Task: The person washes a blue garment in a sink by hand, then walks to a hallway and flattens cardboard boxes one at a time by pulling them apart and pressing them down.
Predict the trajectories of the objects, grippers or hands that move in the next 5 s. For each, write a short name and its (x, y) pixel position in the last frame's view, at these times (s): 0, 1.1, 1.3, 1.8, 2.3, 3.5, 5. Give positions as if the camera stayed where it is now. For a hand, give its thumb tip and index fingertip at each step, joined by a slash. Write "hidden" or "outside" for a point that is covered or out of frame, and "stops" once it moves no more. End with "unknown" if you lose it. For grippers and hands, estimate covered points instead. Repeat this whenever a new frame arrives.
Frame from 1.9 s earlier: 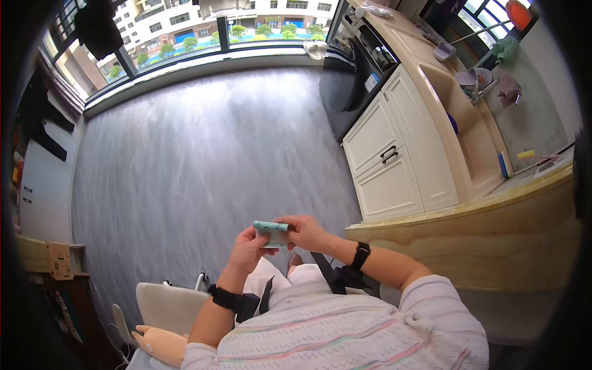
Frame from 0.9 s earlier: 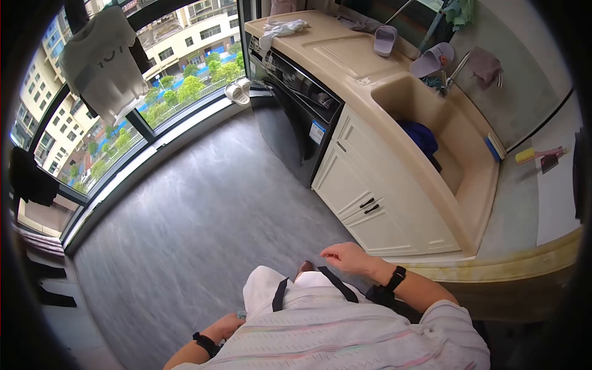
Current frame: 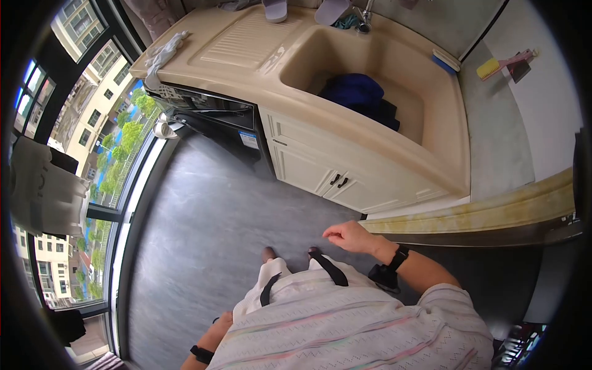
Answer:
dark blue garment: (359, 97) (359, 97) (359, 97) (359, 97) (359, 97) (359, 97) (350, 87)
right hand: (331, 239)/(326, 236) (373, 228)/(368, 224) (378, 225)/(372, 223) (371, 183)/(365, 181) (406, 106)/(401, 104) (395, 67)/(390, 67) (379, 84)/(374, 75)

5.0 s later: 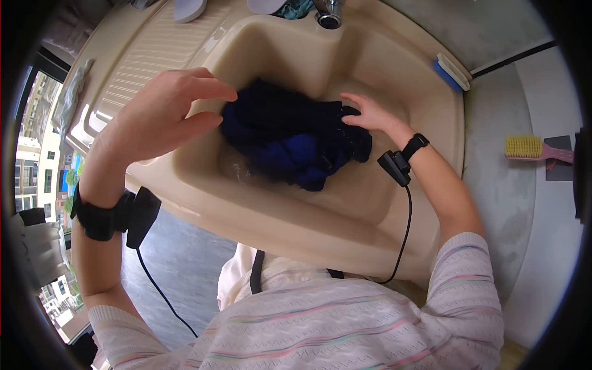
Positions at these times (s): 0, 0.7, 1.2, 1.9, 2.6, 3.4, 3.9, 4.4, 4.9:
dark blue garment: (294, 134) (310, 142) (317, 122) (315, 149) (314, 150) (316, 144) (319, 137) (314, 147) (311, 153)
left hand: (207, 117)/(227, 97) (299, 112)/(274, 108) (306, 92)/(311, 74) (314, 124)/(309, 124) (305, 127)/(291, 115) (279, 120)/(274, 109) (275, 74)/(275, 71) (275, 120)/(274, 110) (302, 110)/(299, 101)
right hand: (343, 122)/(339, 100) (334, 136)/(334, 130) (351, 124)/(352, 114) (322, 119)/(322, 111) (335, 153)/(344, 152) (357, 155)/(366, 152) (401, 174)/(402, 166) (348, 166)/(348, 162) (352, 139)/(345, 132)

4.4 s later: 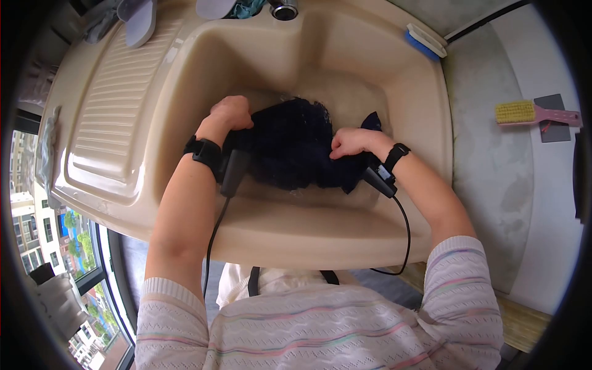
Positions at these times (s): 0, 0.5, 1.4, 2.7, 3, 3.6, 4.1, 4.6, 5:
mauve cloth: hidden outside outside (143, 130) (125, 145) hidden outside hidden hidden
left hand: (250, 127)/(247, 117) (275, 112)/(270, 103) (74, 162)/(77, 144) (100, 119)/(122, 114) (82, 143)/(97, 139) (107, 170)/(116, 161) (112, 185)/(118, 176) (166, 286)/(174, 280) (279, 293)/(283, 289)
right hand: (335, 159)/(335, 154) (333, 135)/(324, 129) (229, 166)/(228, 143) (114, 122)/(118, 130) (95, 138)/(108, 136) unknown

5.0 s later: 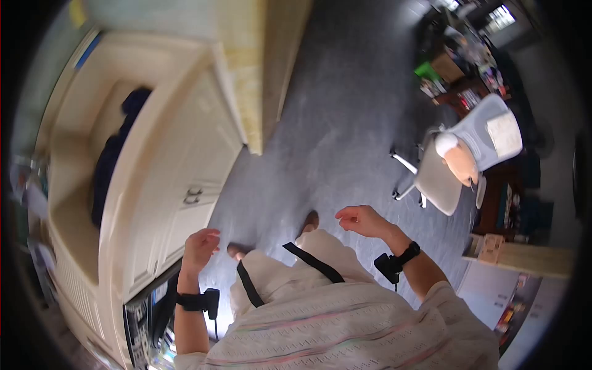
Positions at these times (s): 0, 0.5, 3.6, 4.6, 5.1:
left hand: (216, 241)/(218, 235) (298, 150)/(296, 149) outside outside outside
right hand: (343, 223)/(339, 216) (425, 178)/(421, 176) outside outside (462, 2)/(462, 3)

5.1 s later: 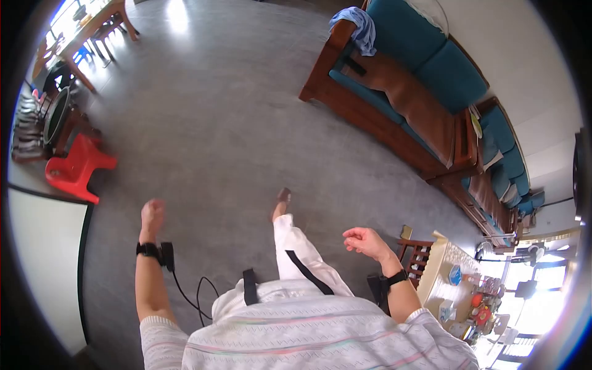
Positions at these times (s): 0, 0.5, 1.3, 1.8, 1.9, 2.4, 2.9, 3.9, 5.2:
light blue garment: (358, 28) (358, 28) (350, 31) (345, 48) (353, 54) hidden hidden hidden hidden
left hand: (161, 216)/(162, 214) (166, 161)/(166, 163) outside outside outside outside outside outside outside
right hand: (348, 240)/(345, 236) (323, 54)/(321, 54) (346, 1)/(357, 5) (350, 22)/(354, 26) (353, 29)/(356, 33) outside outside outside outside

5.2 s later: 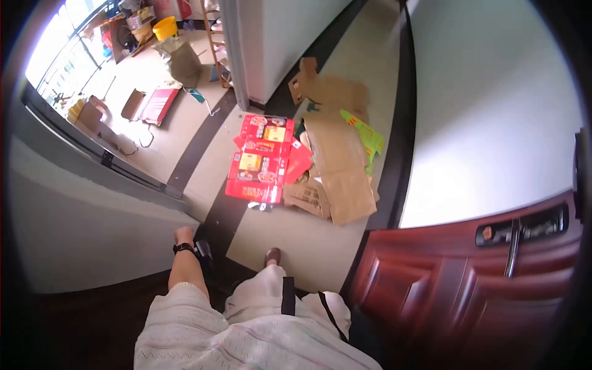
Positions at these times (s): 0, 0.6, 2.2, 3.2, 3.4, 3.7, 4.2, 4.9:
left hand: (186, 240)/(187, 235) (200, 285)/(197, 287) (252, 355)/(254, 355) (241, 343)/(241, 343) (227, 311)/(225, 311) (193, 242)/(191, 242) (159, 173)/(160, 174) (132, 115)/(133, 117)
right hand: (412, 368)/(414, 368) (389, 157)/(389, 161) (317, 181)/(318, 183) (309, 185)/(310, 186) (290, 174)/(289, 175) (269, 151)/(269, 153) (216, 98)/(217, 100) (172, 45)/(175, 45)

